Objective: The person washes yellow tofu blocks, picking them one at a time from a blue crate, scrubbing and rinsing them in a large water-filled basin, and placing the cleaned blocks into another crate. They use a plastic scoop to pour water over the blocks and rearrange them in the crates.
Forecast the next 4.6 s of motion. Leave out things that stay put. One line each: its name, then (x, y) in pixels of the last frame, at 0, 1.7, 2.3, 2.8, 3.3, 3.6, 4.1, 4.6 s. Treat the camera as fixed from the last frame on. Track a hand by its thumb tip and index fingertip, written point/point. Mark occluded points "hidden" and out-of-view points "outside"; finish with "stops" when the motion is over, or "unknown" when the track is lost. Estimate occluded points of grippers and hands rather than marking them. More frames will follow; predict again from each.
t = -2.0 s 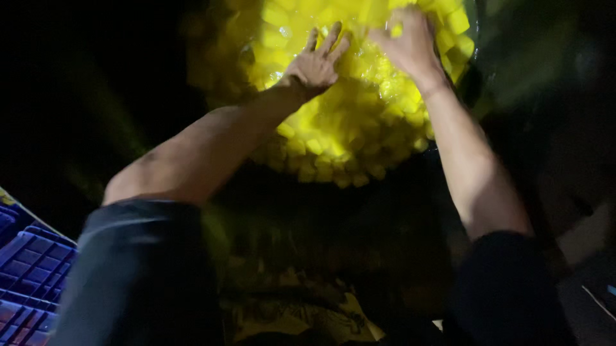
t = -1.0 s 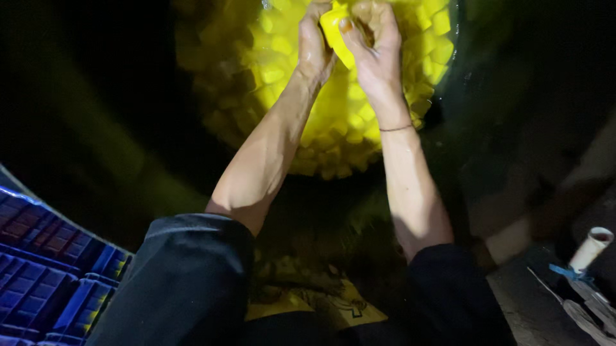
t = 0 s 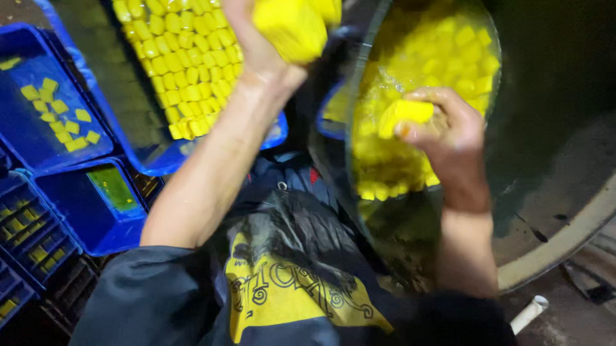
stack of yellow tofu blocks: hidden hidden hidden hidden (398, 88) (417, 95) (378, 67) (303, 11)
left hand: outside (459, 145)/(466, 132) (337, 120)/(336, 112) (379, 105)/(378, 102) (401, 82)/(410, 80) (420, 76)/(427, 77) unknown
right hand: (397, 128)/(404, 100) (411, 141)/(426, 137) (364, 129)/(368, 123) (421, 88)/(427, 74) (429, 103)/(431, 95) (426, 93)/(433, 88) (384, 106)/(393, 104) (385, 125)/(395, 92)

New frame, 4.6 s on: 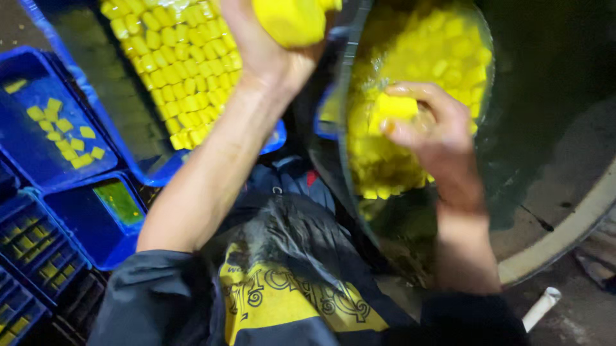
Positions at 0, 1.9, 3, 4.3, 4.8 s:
stack of yellow tofu blocks: hidden hidden (359, 122) hidden (269, 77)
left hand: outside (414, 141)/(415, 138) (358, 124)/(360, 124) unknown
right hand: (381, 126)/(389, 93) (379, 158)/(385, 153) (404, 85)/(406, 81) (380, 117)/(380, 111) (257, 130)/(273, 72)

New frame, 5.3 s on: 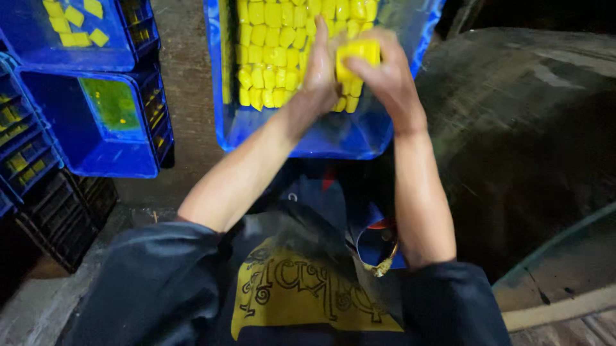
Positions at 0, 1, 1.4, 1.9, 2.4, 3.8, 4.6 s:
stack of yellow tofu blocks: hidden hidden hidden hidden (472, 131) (509, 48) (271, 66)
yellow tofu block: hidden hidden hidden hidden hidden (531, 199) (277, 40)
left hand: (314, 18)/(349, 26) (555, 184)/(543, 172) (404, 153)/(398, 150) (442, 150)/(454, 140) (476, 135)/(483, 123) outside/(563, 2) (226, 48)/(263, 37)
right hand: (345, 62)/(354, 41) (543, 253)/(550, 237) (416, 160)/(428, 144) (480, 143)/(481, 147) (501, 144)/(505, 139) (514, 213)/(529, 189) (264, 38)/(275, 26)

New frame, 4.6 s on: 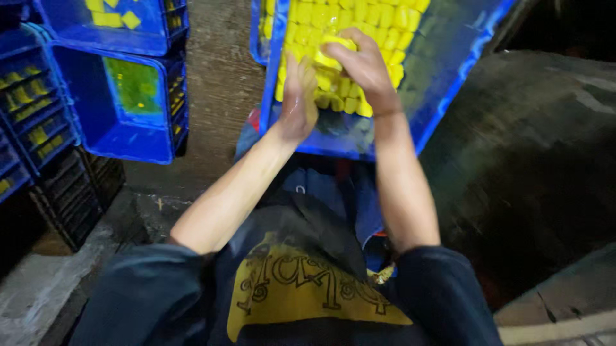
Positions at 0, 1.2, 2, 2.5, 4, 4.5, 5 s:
stack of yellow tofu blocks: hidden hidden hidden (492, 156) hidden (367, 114) (298, 68)
yellow tofu block: hidden hidden hidden hidden (563, 242) (373, 118) hidden
left hand: (288, 52)/(316, 44) (545, 242)/(554, 241) (446, 171)/(458, 173) (500, 159)/(504, 154) unknown
right hand: (325, 47)/(333, 36) (507, 222)/(520, 213) (487, 175)/(488, 175) (529, 156)/(533, 150) (549, 248)/(583, 217) (360, 125)/(366, 87) (273, 22)/outside

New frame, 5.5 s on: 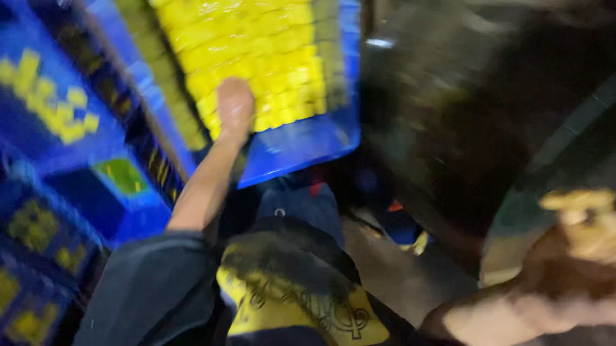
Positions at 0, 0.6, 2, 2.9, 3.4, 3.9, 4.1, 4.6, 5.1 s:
yellow tofu block: hidden hidden (417, 198) (245, 75) hidden hidden hidden hidden hidden
left hand: (245, 87)/(244, 86) (225, 87)/(216, 81) (251, 17)/(231, 15) (243, 77)/(231, 57) (247, 81)/(245, 45) (491, 143)/(492, 139) (390, 116)/(388, 113) (453, 102)/(454, 95) (475, 74)/(479, 56)
right hand: (560, 200)/(580, 183) (416, 116)/(427, 101) (413, 198)/(425, 159) (222, 63)/(227, 44) (274, 110)/(269, 93) (459, 161)/(466, 146) (401, 135)/(401, 124) (467, 104)/(462, 107) (500, 67)/(498, 60)

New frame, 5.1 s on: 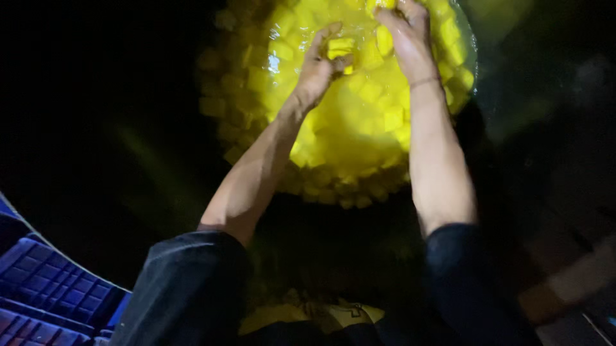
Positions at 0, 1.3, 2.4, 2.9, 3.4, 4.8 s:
stack of yellow tofu blocks: (341, 53) (15, 186) (165, 169) (189, 155) hidden hidden
yellow tofu block: hidden hidden (147, 156) (173, 152) hidden hidden
left hand: (352, 49)/(351, 23) outside (133, 169)/(159, 139) (183, 142)/(192, 132) unknown
right hand: (376, 22)/(374, 12) (272, 143)/(260, 119) (140, 168)/(146, 148) (159, 158)/(162, 136) (298, 219)/(311, 190) (350, 64)/(355, 49)

